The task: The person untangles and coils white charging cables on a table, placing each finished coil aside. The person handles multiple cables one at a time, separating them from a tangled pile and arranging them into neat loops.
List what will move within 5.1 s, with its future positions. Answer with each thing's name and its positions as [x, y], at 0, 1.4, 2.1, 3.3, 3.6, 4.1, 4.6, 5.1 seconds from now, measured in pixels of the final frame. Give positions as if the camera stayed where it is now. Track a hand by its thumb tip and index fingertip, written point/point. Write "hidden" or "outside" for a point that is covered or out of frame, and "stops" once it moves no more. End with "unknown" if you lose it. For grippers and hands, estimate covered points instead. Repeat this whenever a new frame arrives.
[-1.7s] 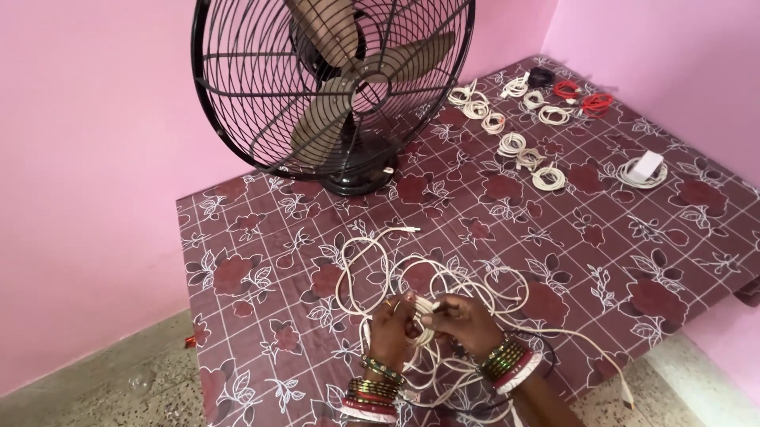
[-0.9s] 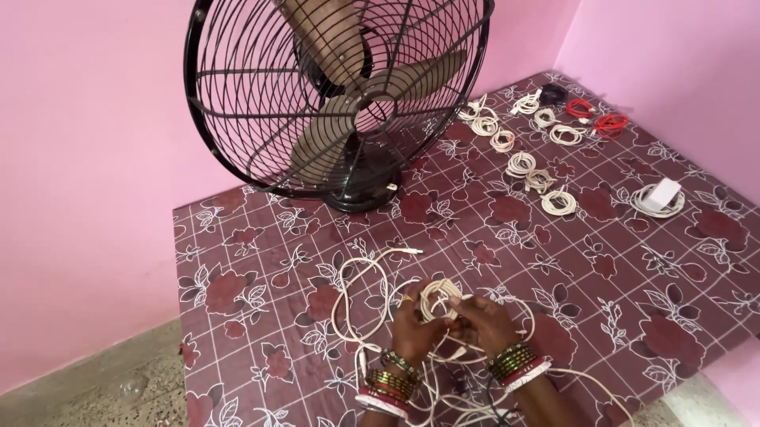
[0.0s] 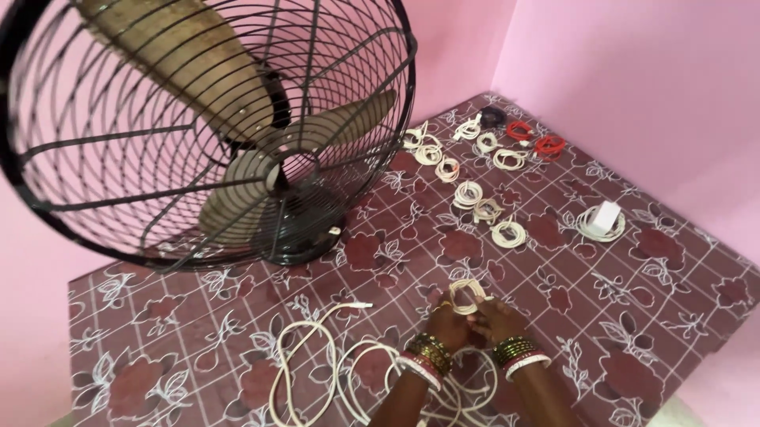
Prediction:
cream charging cable: [467, 295] [533, 258] [541, 292] stops
white charging cable: hidden hidden [419, 377] [386, 409] [375, 413] [308, 388] [263, 399] outside
left hand: [465, 317]/[454, 292] [496, 310]/[493, 275] [394, 376]/[386, 373] [373, 389]/[382, 418] [365, 399]/outside [194, 395]/[223, 421] outside outside
right hand: [479, 298]/[477, 302] [540, 275]/[575, 261] [446, 351]/[447, 344] [394, 399]/[387, 390] [387, 397]/[386, 404] [406, 364]/[419, 386] [407, 382]/[422, 398] outside/[336, 419]

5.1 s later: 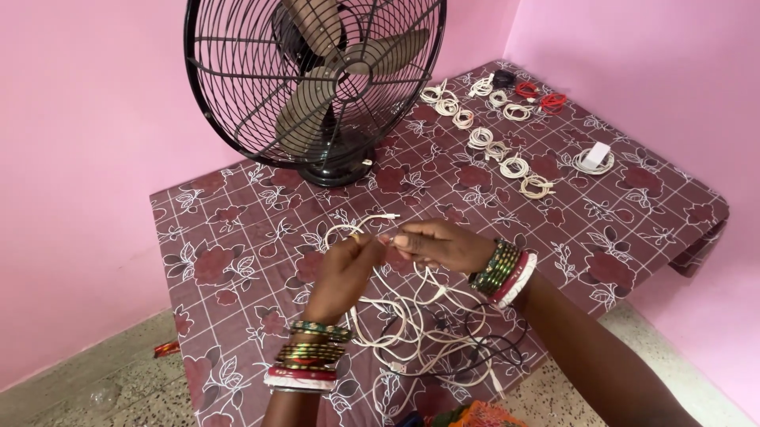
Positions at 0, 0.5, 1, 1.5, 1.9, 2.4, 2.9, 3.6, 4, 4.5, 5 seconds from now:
white charging cable: [387, 243] [377, 244] [379, 249] [316, 235] [339, 220] [393, 221] [338, 198] [377, 172] [401, 177] [366, 277] [383, 272]
white charging cable: [487, 287] [487, 287] [487, 287] [487, 287] [487, 287] [487, 287] [500, 230] [461, 222] [464, 226] [452, 224] [452, 224]
left hand: [381, 242]/[387, 257] [309, 249]/[310, 284] [362, 251]/[364, 262] [137, 260]/[144, 272] [198, 257]/[199, 254] [387, 217]/[401, 231] [195, 209]/[207, 232] [364, 237]/[349, 218] [345, 370]/[319, 374] [356, 305]/[355, 302] [356, 293]/[373, 311]
right hand: [406, 240]/[387, 249] [446, 234]/[452, 252] [396, 250]/[400, 269] [480, 207]/[489, 230] [471, 212]/[474, 229] [409, 216]/[409, 234] [465, 193]/[470, 214] [414, 174]/[407, 180] [438, 169]/[430, 173] [391, 245]/[381, 226] [405, 246]/[401, 244]

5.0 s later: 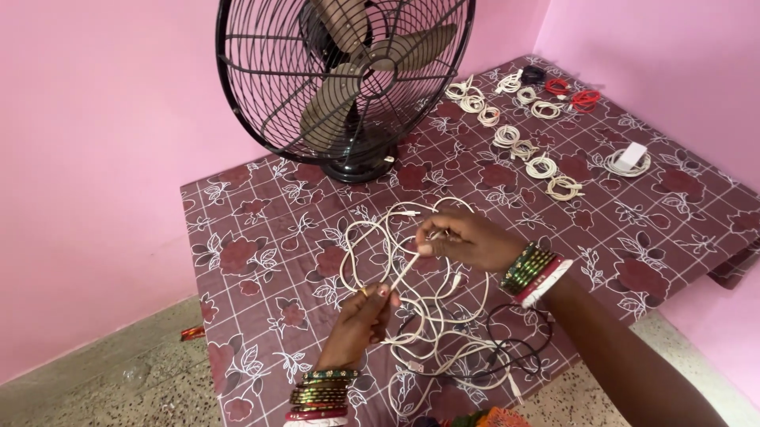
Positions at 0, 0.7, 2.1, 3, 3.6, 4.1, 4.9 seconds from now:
white charging cable: [406, 269] [373, 294] [385, 280] [331, 309] [275, 317] [234, 338] [218, 348]
left hand: [378, 289]/[394, 308] [352, 272]/[361, 244] [370, 296]/[393, 290] [319, 303]/[332, 326] [243, 311]/[266, 322] [198, 315]/[223, 306] [209, 337]/[232, 352]
right hand: [429, 244]/[425, 242] [400, 299]/[400, 302] [394, 275]/[394, 274] [338, 302]/[338, 304] [283, 301]/[283, 320] [255, 336]/[265, 334] [205, 358]/[224, 349]

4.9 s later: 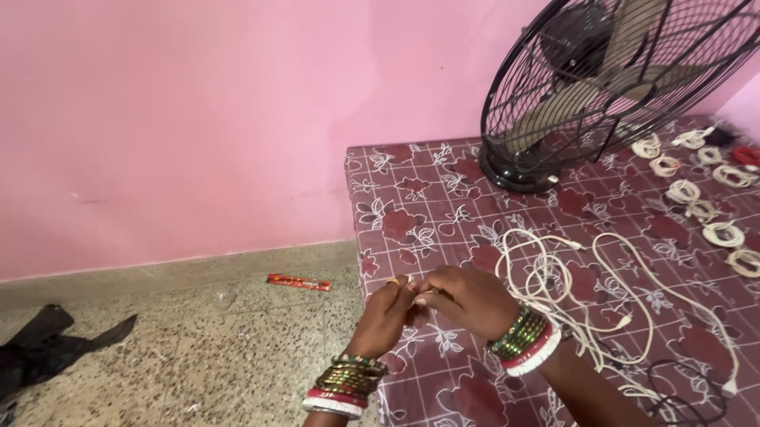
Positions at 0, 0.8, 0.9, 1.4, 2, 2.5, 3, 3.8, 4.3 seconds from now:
white charging cable: [419, 294] [404, 294] [404, 288] [396, 282] [415, 290] [431, 284] [427, 280] [406, 278] [445, 289]
left hand: [407, 282]/[419, 302] [384, 274]/[397, 296] [379, 269]/[394, 288] [368, 253]/[388, 251] [390, 263]/[406, 272] [431, 282]/[431, 304] [402, 259]/[415, 280] [399, 260]/[415, 268] [453, 293]/[448, 318]
right hand: [422, 298]/[428, 296] [414, 270]/[409, 282] [412, 272]/[406, 287] [423, 295]/[425, 302] [436, 295]/[438, 295] [440, 275]/[430, 271] [439, 276]/[423, 271] [445, 310]/[446, 309] [455, 284]/[452, 277]

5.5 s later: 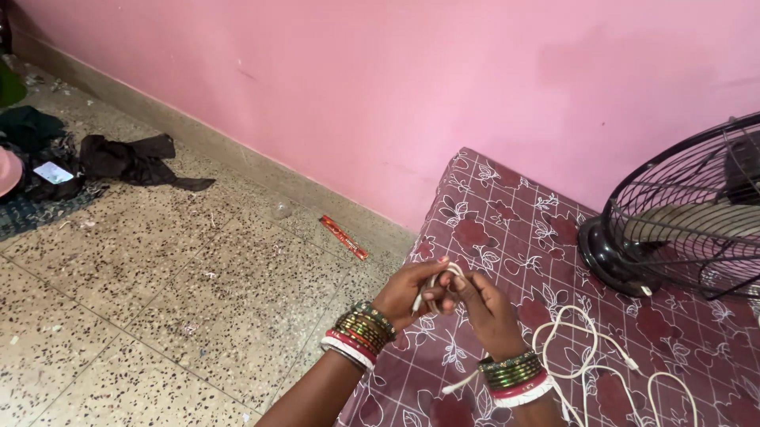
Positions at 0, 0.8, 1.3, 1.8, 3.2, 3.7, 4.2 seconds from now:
white charging cable: [444, 282] [508, 306] [529, 313] [550, 327] [546, 325] [529, 319] [536, 332]
left hand: [439, 260]/[439, 282] [508, 275]/[504, 298] [531, 284]/[521, 306] [542, 295]/[544, 314] [549, 318]/[543, 316] [548, 326]/[539, 323] [552, 325]/[538, 323]
right hand: [460, 283]/[447, 285] [522, 301]/[506, 298] [588, 316]/[579, 310] [579, 334]/[581, 313] [698, 382]/[689, 370] [650, 367]/[640, 370] [572, 347]/[571, 338]

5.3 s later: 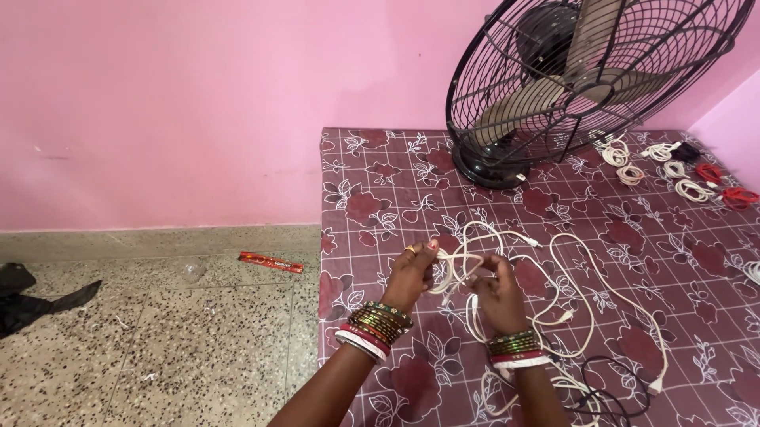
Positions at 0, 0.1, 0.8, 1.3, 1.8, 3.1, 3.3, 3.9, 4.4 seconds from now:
white charging cable: [445, 270] [444, 270] [439, 266] [436, 268] [410, 255] [438, 272] [441, 270] [435, 268] [409, 255]
left hand: [432, 244]/[431, 261] [430, 244]/[429, 260] [427, 242]/[432, 254] [430, 246]/[432, 255] [400, 232]/[402, 244] [419, 247]/[431, 256] [418, 243]/[428, 255] [412, 244]/[420, 254] [388, 234]/[400, 242]
right hand: [475, 272]/[477, 258] [472, 277]/[474, 258] [461, 269]/[456, 264] [436, 286]/[436, 267] [456, 305]/[452, 313] [454, 278]/[437, 277] [453, 276]/[436, 274] [437, 288]/[438, 272] [437, 325]/[431, 304]

